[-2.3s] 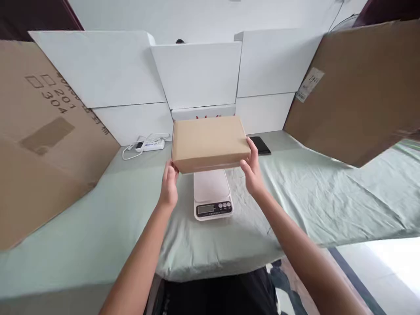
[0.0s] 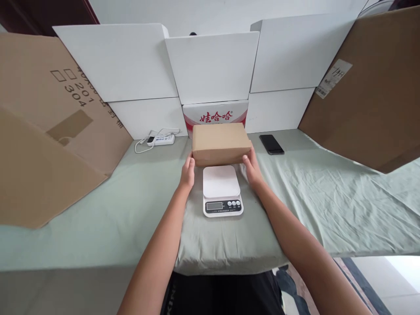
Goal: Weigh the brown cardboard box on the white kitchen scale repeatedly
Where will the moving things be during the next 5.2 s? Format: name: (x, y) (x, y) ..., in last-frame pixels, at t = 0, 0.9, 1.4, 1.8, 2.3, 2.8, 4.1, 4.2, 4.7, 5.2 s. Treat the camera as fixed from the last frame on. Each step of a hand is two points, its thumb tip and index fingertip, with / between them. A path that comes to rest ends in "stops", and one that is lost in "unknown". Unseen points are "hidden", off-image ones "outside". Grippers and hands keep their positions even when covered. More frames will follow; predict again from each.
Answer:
small brown cardboard box: (220, 144) (223, 165) (223, 166) (219, 149) stops
left hand: (192, 155)/(196, 149) (184, 191)/(192, 173) (183, 193)/(192, 174) (166, 190)/(170, 169) (172, 190)/(178, 170) (181, 188)/(188, 170) (185, 155)/(186, 148) (181, 154)/(180, 148) (185, 155)/(189, 150) (191, 157)/(197, 152)
right hand: (244, 153)/(245, 139) (248, 182)/(254, 160) (249, 181)/(254, 161) (269, 173)/(271, 158) (263, 171)/(256, 176) (259, 177)/(260, 162) (247, 151)/(256, 138) (256, 149)/(266, 137) (252, 151)/(253, 143) (244, 154)/(244, 144)

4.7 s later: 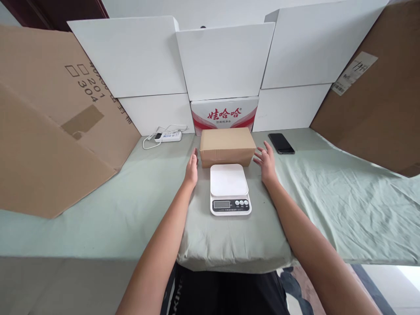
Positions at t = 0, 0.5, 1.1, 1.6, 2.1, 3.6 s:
small brown cardboard box: (227, 147) (227, 147) (227, 146) (230, 137) (229, 164) (230, 164)
left hand: (192, 153)/(196, 147) (199, 154)/(205, 150) (200, 154)/(204, 150) (199, 157)/(204, 146) (195, 190)/(201, 174) (161, 183)/(160, 168)
right hand: (262, 150)/(263, 142) (253, 153)/(253, 142) (249, 154)/(249, 142) (256, 157)/(267, 134) (255, 187)/(268, 161) (294, 168)/(289, 162)

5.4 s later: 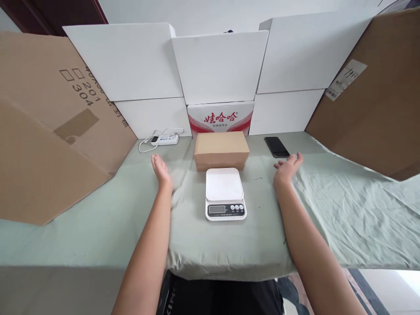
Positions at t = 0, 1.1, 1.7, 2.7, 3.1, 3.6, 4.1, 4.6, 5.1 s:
small brown cardboard box: (221, 151) (223, 151) (229, 156) (228, 169) (228, 170) (228, 169) (228, 169) (227, 137) (223, 149)
left hand: (153, 156)/(152, 152) (195, 156)/(202, 154) (191, 178)/(199, 162) (194, 192)/(200, 176) (177, 189)/(179, 169) (188, 191)/(197, 175) (192, 191)/(200, 177) (191, 155)/(197, 148) (195, 155)/(199, 154)
right hand: (292, 154)/(295, 150) (245, 155)/(246, 144) (251, 174)/(263, 150) (252, 186)/(261, 163) (286, 174)/(293, 159) (266, 184)/(264, 166) (255, 187)/(263, 164) (249, 155)/(260, 136) (238, 159)/(246, 144)

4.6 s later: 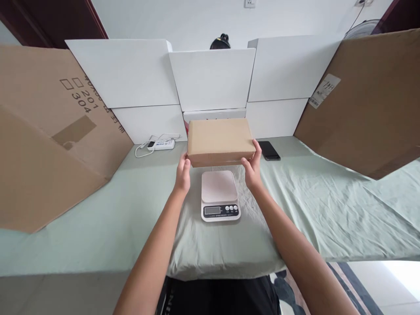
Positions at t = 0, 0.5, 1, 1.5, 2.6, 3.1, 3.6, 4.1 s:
small brown cardboard box: (220, 143) (217, 154) (217, 155) (217, 155) (218, 155) (218, 155) (219, 154) (221, 169)
left hand: (187, 160)/(193, 153) (190, 160)/(195, 158) (170, 158)/(179, 156) (188, 160)/(194, 158) (190, 161)/(196, 158) (191, 160)/(197, 157) unknown
right hand: (241, 159)/(251, 141) (231, 163)/(239, 149) (266, 155)/(267, 151) (240, 161)/(240, 153) (238, 163)/(237, 152) (237, 163)/(237, 151) (235, 162)/(240, 147) (244, 185)/(254, 161)

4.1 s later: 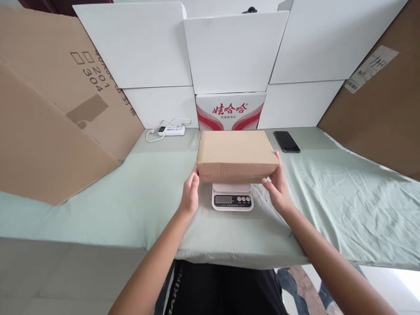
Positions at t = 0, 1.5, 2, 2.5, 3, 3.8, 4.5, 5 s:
small brown cardboard box: (236, 157) (237, 160) (235, 160) (235, 160) (236, 124) (233, 142) stops
left hand: (197, 171)/(208, 160) (196, 179)/(204, 165) (186, 175)/(190, 161) (190, 175)/(196, 162) (201, 142)/(207, 136) (187, 144)/(188, 141) (196, 146)/(198, 144) (204, 147)/(204, 143)
right hand: (261, 176)/(274, 150) (261, 182)/(273, 156) (284, 170)/(280, 160) (279, 171)/(273, 163) (265, 148)/(271, 123) (270, 147)/(279, 134) (268, 147)/(270, 138) (265, 147)/(264, 138)

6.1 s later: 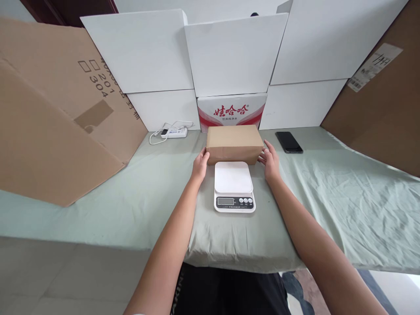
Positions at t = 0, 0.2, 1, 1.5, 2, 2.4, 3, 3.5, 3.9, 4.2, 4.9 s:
small brown cardboard box: (234, 144) (234, 144) (235, 144) (236, 135) (239, 162) stops
left hand: (209, 151)/(212, 145) (209, 151)/(213, 145) (211, 152)/(214, 147) (209, 149)/(213, 145) (206, 183)/(213, 174) (205, 180)/(211, 171) (205, 179)/(211, 169) (201, 179)/(202, 164) (196, 179)/(195, 164) stops
right hand: (263, 148)/(263, 140) (263, 148)/(261, 140) (257, 151)/(260, 138) (258, 153)/(270, 130) (265, 186)/(282, 161) (264, 183)/(276, 157) (264, 181)/(276, 156) (269, 181)/(282, 156) (274, 177)/(284, 154) (274, 176)/(279, 156) (280, 169)/(275, 157)

